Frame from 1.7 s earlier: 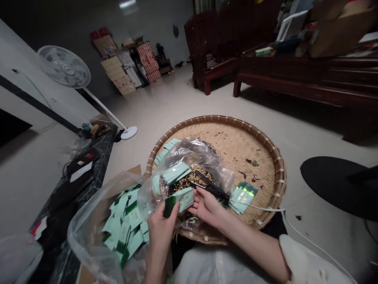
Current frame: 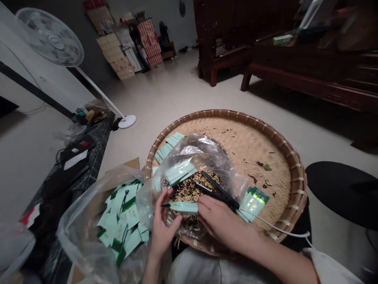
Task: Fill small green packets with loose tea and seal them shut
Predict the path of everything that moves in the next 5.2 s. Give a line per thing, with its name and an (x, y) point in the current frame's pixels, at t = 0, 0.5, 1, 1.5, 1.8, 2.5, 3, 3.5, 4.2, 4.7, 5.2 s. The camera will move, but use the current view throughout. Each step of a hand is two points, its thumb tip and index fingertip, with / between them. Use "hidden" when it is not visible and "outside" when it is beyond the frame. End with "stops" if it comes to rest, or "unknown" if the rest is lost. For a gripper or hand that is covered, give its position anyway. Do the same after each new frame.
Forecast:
small green tea packet: (182, 207) (180, 213) (173, 214) (171, 212) (178, 208) (180, 210) (181, 213) (182, 211) (188, 211) (192, 202) (195, 218)
left hand: (181, 212)/(168, 190) (183, 217)/(183, 202) (184, 213)/(177, 201) (182, 213)/(173, 201) (187, 211)/(178, 198) (188, 211)/(181, 198) (187, 213)/(183, 199) (188, 210)/(181, 198) (183, 200)/(184, 202) (203, 219)/(196, 215) (202, 218)/(201, 212)
right hand: (197, 212)/(195, 219) (183, 214)/(187, 224) (183, 189)/(179, 187) (190, 190)/(186, 189) (197, 196)/(198, 193) (189, 207)/(180, 210) (185, 212)/(176, 207) (195, 198)/(188, 197) (196, 202)/(195, 202) (195, 191)/(203, 199) (190, 202)/(205, 206)

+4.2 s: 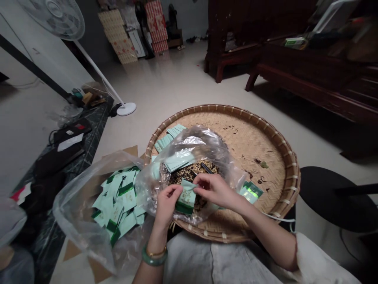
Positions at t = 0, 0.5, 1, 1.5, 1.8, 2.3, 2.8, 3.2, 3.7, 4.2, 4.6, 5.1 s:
small green tea packet: (186, 197) (192, 189) (193, 204) (189, 194) (186, 194) (192, 199) (192, 195) (190, 195) (191, 194) (191, 194) (188, 191) (191, 195)
black handheld heat sealer: (209, 171) (209, 171) (209, 171) (212, 180) (212, 178) (206, 184) (207, 182) (205, 182) (207, 181) (208, 181) (214, 179) (207, 181)
left hand: (182, 187)/(182, 189) (200, 205)/(193, 202) (199, 204)/(199, 199) (196, 194)/(192, 188) (195, 195)/(190, 191) (201, 196)/(197, 195) (193, 192)/(196, 197) (189, 191)/(192, 200) (187, 191)/(186, 196) (186, 191)/(183, 196) (182, 189)/(180, 195) (185, 191)/(183, 196)
right hand: (195, 190)/(195, 190) (195, 179)/(202, 187) (188, 189)/(203, 194) (210, 183)/(207, 165) (208, 182)/(207, 167) (205, 190)/(199, 179) (204, 185)/(199, 180) (205, 186)/(200, 179) (206, 183)/(201, 177) (205, 184)/(201, 182) (210, 181)/(205, 182) (206, 184)/(202, 181)

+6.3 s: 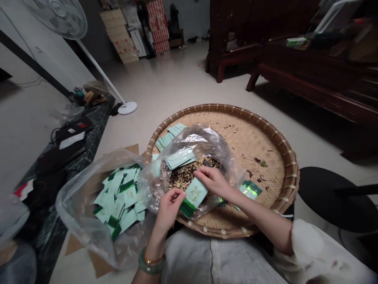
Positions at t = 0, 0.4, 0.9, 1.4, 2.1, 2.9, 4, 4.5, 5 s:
small green tea packet: (193, 197) (119, 189) stops
small green tea packet: (180, 158) (173, 162) (180, 184) (186, 192) (188, 194) (192, 197) (187, 194) (184, 192) (183, 194)
left hand: (184, 192)/(182, 196) (147, 188)/(151, 178) (179, 185)/(177, 177) (187, 192)/(188, 198) (190, 193)/(190, 194) (182, 194)/(182, 192) (184, 201)/(185, 187) stops
right hand: (195, 171)/(199, 180) (175, 166)/(173, 162) (184, 173)/(179, 166) (191, 185)/(185, 179) (193, 185)/(191, 183) (195, 197)/(192, 203) (192, 191)/(185, 194) (192, 191)/(189, 192) (184, 197)/(188, 200)

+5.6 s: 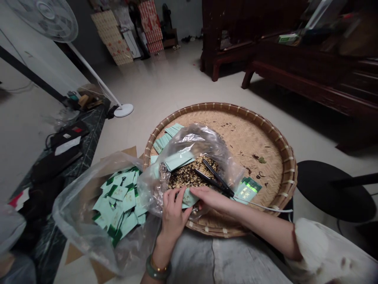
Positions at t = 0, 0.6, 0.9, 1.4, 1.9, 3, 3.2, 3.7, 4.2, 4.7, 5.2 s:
small green tea packet: (188, 198) (178, 193) (175, 194) (172, 193) (176, 190) (178, 191) (178, 191) (176, 194) stops
left hand: (188, 202)/(187, 187) (180, 197)/(175, 187) (179, 196)/(172, 187) (177, 195)/(169, 185) (178, 195)/(172, 184) (181, 194)/(175, 183) (180, 195)/(174, 184) (180, 197)/(174, 185) (183, 199)/(177, 186) stops
right hand: (187, 188)/(185, 199) (194, 186)/(188, 186) (191, 185)/(185, 167) (185, 182)/(179, 175) (191, 183)/(186, 175) (186, 183)/(177, 183) (186, 185)/(178, 182) (190, 185)/(187, 187) (181, 190)/(175, 186) (182, 196)/(178, 194) (180, 197)/(178, 199)

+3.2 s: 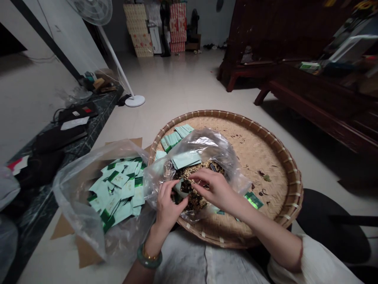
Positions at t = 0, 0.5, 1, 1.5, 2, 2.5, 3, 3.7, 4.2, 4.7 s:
small green tea packet: (182, 189) (180, 192) (183, 195) (182, 192) (181, 194) (181, 193) (182, 195) (184, 195) (189, 185) (193, 188)
left hand: (183, 194)/(180, 182) (182, 196)/(180, 183) (185, 198)/(182, 184) (184, 197)/(182, 184) (183, 198)/(183, 185) (185, 196)/(180, 183) (186, 198)/(182, 183) (188, 198)/(182, 183) (188, 194)/(180, 176) (192, 197)/(184, 177)
right hand: (194, 185)/(187, 180) (198, 185)/(195, 187) (189, 188)/(182, 184) (188, 194)/(184, 192) (184, 195)/(182, 197) (204, 173)/(203, 174) (219, 200)/(215, 195) (209, 189)/(202, 184) (204, 183)/(199, 187) (199, 184)/(198, 195)

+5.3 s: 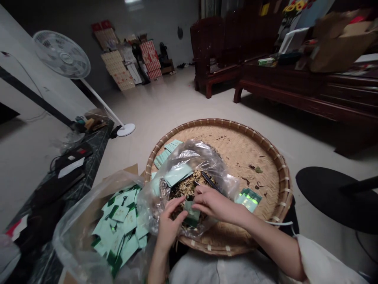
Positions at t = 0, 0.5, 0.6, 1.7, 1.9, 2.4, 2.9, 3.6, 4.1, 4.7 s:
small green tea packet: (191, 213) (191, 215) (193, 214) (189, 213) (189, 214) (189, 214) (194, 222) (189, 205) (190, 205) (186, 202)
black handheld heat sealer: (209, 182) (209, 182) (209, 182) (209, 186) (210, 187) (211, 183) (203, 199) (207, 192) (204, 190) (201, 187)
left hand: (188, 210)/(186, 199) (188, 201)/(184, 200) (188, 202)/(185, 199) (196, 205)/(194, 202) (196, 205)/(195, 202) (195, 206)/(193, 203) (204, 213)/(200, 209) (187, 206)/(192, 213) (189, 206)/(193, 214) (184, 203)/(187, 212)
right hand: (192, 207)/(197, 212) (194, 201)/(194, 204) (194, 199)/(194, 201) (213, 193)/(206, 175) (213, 194)/(206, 174) (208, 187)/(205, 172) (204, 208)/(197, 205) (201, 194)/(202, 197) (199, 195)/(198, 190) (195, 190)/(195, 188)

